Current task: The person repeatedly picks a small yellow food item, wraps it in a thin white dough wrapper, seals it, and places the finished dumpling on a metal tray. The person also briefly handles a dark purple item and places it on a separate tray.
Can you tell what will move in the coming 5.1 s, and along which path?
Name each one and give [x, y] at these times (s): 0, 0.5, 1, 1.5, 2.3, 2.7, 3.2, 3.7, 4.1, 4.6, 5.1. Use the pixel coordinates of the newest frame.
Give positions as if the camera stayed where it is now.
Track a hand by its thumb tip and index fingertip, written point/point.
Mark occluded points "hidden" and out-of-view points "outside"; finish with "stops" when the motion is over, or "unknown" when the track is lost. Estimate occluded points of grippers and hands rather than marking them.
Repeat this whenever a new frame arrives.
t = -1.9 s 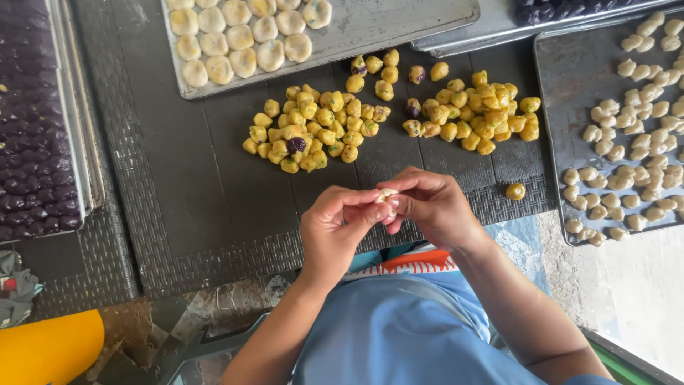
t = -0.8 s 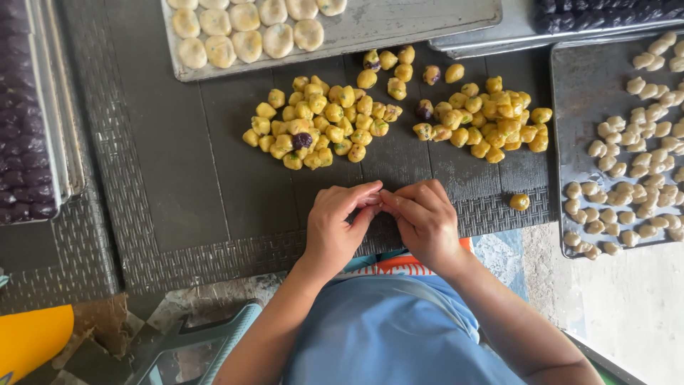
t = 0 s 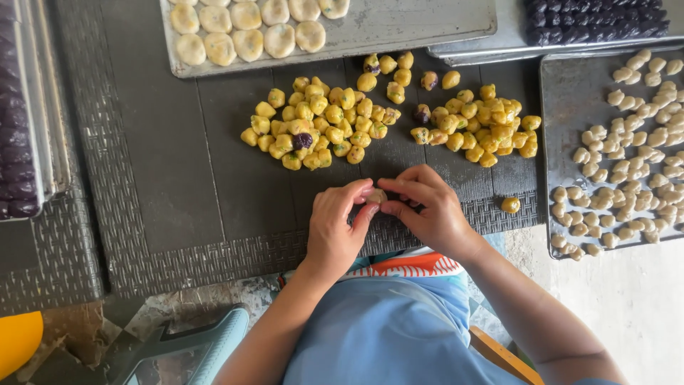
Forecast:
white dough wrapper dumpling: [374, 196] [370, 200] [377, 197] [387, 204] [340, 34] stops
white dough wrapper dumpling: hidden hidden hidden hidden hidden hidden hidden hidden hidden [602, 147] [524, 163]
left hand: [374, 204]/[371, 182] [367, 210]/[368, 177] [361, 202]/[363, 174] [380, 208]/[383, 193] [309, 197]/[299, 185] [312, 199]/[303, 185] [314, 201]/[307, 189] [324, 201]/[322, 194] [308, 201]/[307, 196] [311, 201]/[309, 195] [340, 208]/[339, 200]
right hand: [383, 203]/[383, 182] [370, 201]/[384, 169] [376, 206]/[380, 171] [426, 202]/[418, 182] [329, 34]/[330, 14] [324, 42]/[343, 12] [326, 47]/outside [513, 212]/[512, 203] [614, 136]/[609, 124] [600, 154]/[599, 137] [523, 179]/[519, 177]

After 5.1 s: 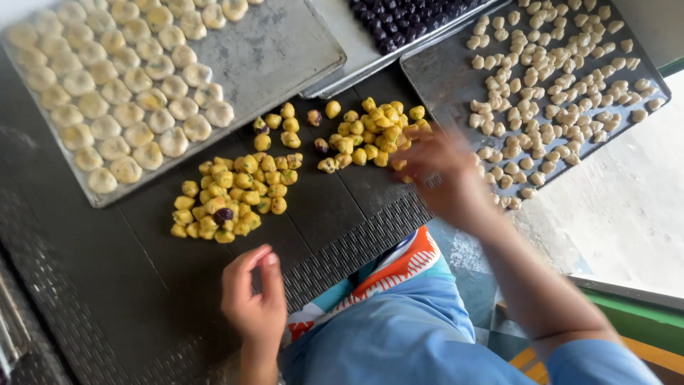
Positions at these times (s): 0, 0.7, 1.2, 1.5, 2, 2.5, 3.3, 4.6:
white dough wrapper dumpling: [419, 149] [320, 217] [319, 221] [322, 217] [315, 232] [313, 224] [307, 238] [227, 68]
yellow filling ball: [413, 179] [413, 179] [392, 190] [317, 224] hidden hidden hidden hidden
left hand: [268, 257]/[265, 250] [346, 258]/[313, 214] [339, 235]/[321, 213] [316, 217]/[315, 215] [315, 236]/[314, 225] [314, 230]/[301, 217] [302, 244]/[295, 224] [226, 261]/[207, 257]
right hand: [410, 166]/[399, 168] [329, 248]/[314, 214] [390, 184]/[390, 177] [324, 232]/[324, 227] [319, 232]/[318, 231] [317, 223]/[312, 220] [308, 236]/[307, 218] [224, 76]/[223, 67]

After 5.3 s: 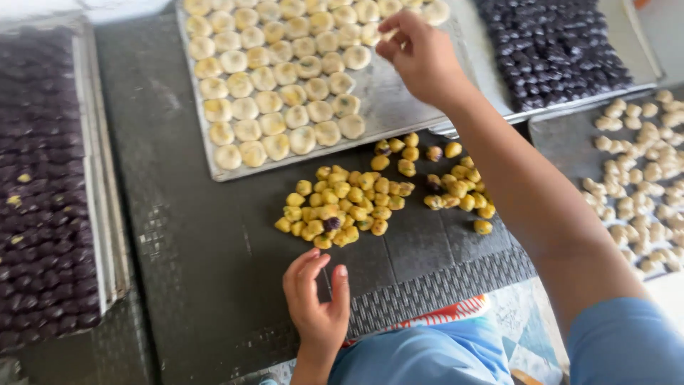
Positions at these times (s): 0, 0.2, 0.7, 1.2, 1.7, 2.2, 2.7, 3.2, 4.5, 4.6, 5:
white dough wrapper dumpling: hidden hidden hidden hidden [439, 260] [434, 255] [432, 267] [453, 268] [425, 264] [425, 264] [420, 190]
yellow filling ball: [483, 227] [483, 227] [483, 227] [483, 227] [457, 241] [430, 257] hidden hidden hidden hidden hidden
left hand: [340, 270]/[328, 257] [343, 268]/[335, 260] [349, 269]/[342, 265] [433, 272]/[438, 243] [453, 304]/[440, 254] [424, 257]/[424, 248] [431, 274]/[431, 253] [460, 276]/[450, 259] [424, 272]/[423, 247] [415, 269]/[416, 246] [436, 277]/[436, 261]
right hand: [380, 47]/[384, 34] [506, 122]/[496, 109] [605, 136]/[601, 138] [428, 260]/[428, 249] [453, 255]/[461, 230] [438, 264]/[438, 256] [430, 267]/[433, 261] [447, 268]/[442, 256] [419, 266]/[411, 235] [419, 278]/[412, 236] [464, 256]/[449, 238]

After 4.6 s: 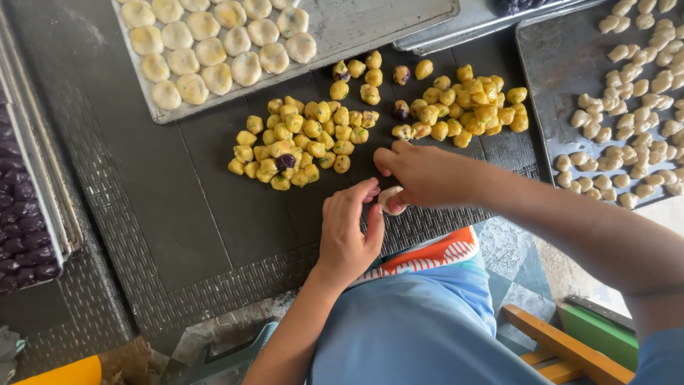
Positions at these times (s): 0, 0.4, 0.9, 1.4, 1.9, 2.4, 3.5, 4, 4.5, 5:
white dough wrapper dumpling: [392, 200] [382, 117] outside outside outside stops
yellow filling ball: hidden hidden hidden hidden hidden hidden hidden [529, 120] [447, 184] [426, 193]
left hand: [378, 205]/[377, 180] [404, 213]/[402, 195] [309, 209]/[293, 195] [304, 211]/[292, 197] [307, 210]/[298, 196] [313, 208]/[303, 198] [410, 229]/[399, 183] [418, 242]/[412, 201] [397, 197]/[393, 192] [394, 206]/[393, 191]
right hand: [385, 215]/[380, 171] [435, 189]/[422, 172] outside outside outside outside/[638, 20] [402, 230]/[402, 193] [519, 130]/[540, 102] [444, 191]/[447, 170] [397, 197]/[396, 174]

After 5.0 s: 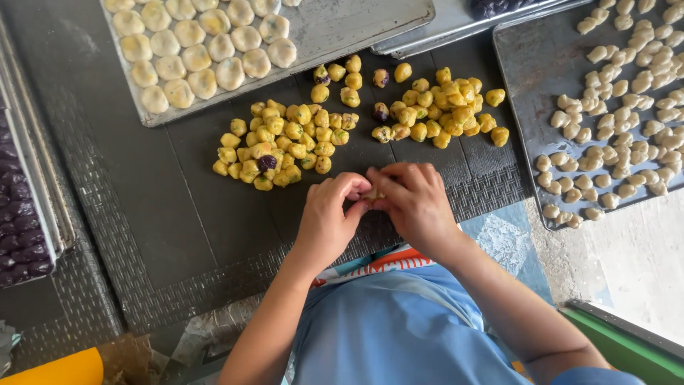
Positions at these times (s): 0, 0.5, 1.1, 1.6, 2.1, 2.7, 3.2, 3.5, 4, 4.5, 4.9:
white dough wrapper dumpling: [372, 194] [377, 203] [364, 196] [364, 195] [365, 198] [334, 111] [306, 31] [299, 22] [304, 18] stops
yellow filling ball: [397, 192] [375, 201] hidden hidden hidden hidden hidden hidden hidden hidden hidden
left hand: [370, 206]/[367, 192] [364, 216]/[359, 185] [368, 209]/[366, 202] [364, 200]/[346, 163] [379, 215]/[348, 166] [377, 206]/[372, 194] [269, 213]/[251, 206] [283, 208]/[267, 199] [290, 205]/[278, 199] [297, 212]/[295, 206] [385, 212]/[378, 175]
right hand: [372, 197]/[370, 175] [378, 204]/[375, 191] [374, 191]/[370, 188] [359, 191]/[362, 165] [366, 206]/[363, 171] [403, 194]/[393, 186] [305, 29]/[304, 11] [304, 11]/outside outside [523, 71]/[506, 79] [381, 212]/[377, 187]

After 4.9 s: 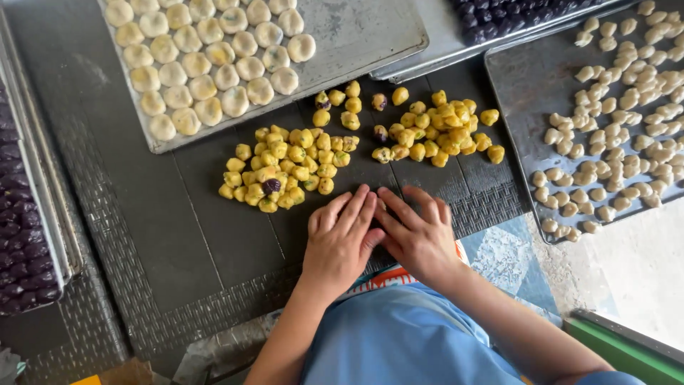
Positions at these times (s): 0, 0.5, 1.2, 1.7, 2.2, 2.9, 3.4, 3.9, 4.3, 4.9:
white dough wrapper dumpling: [379, 203] [382, 204] [384, 206] [382, 219] [382, 211] [370, 220] [367, 217] [389, 218] [316, 75] [307, 73]
left hand: [382, 231]/[374, 194] [389, 246]/[380, 212] [374, 203]/[370, 203] [376, 220]/[374, 209] [387, 223]/[376, 202] [370, 221]/[367, 206] [372, 226]/[360, 201] [390, 227]/[385, 212] [268, 228]/[265, 225] [286, 225]/[280, 219]
right hand: [378, 230]/[373, 206] [480, 156]/[495, 130] [382, 223]/[382, 214] [381, 232]/[383, 208] [388, 204]/[375, 203] [370, 214]/[373, 201] [366, 220]/[354, 184] [402, 206]/[388, 209] [309, 74]/[311, 65] [299, 64]/[307, 47]

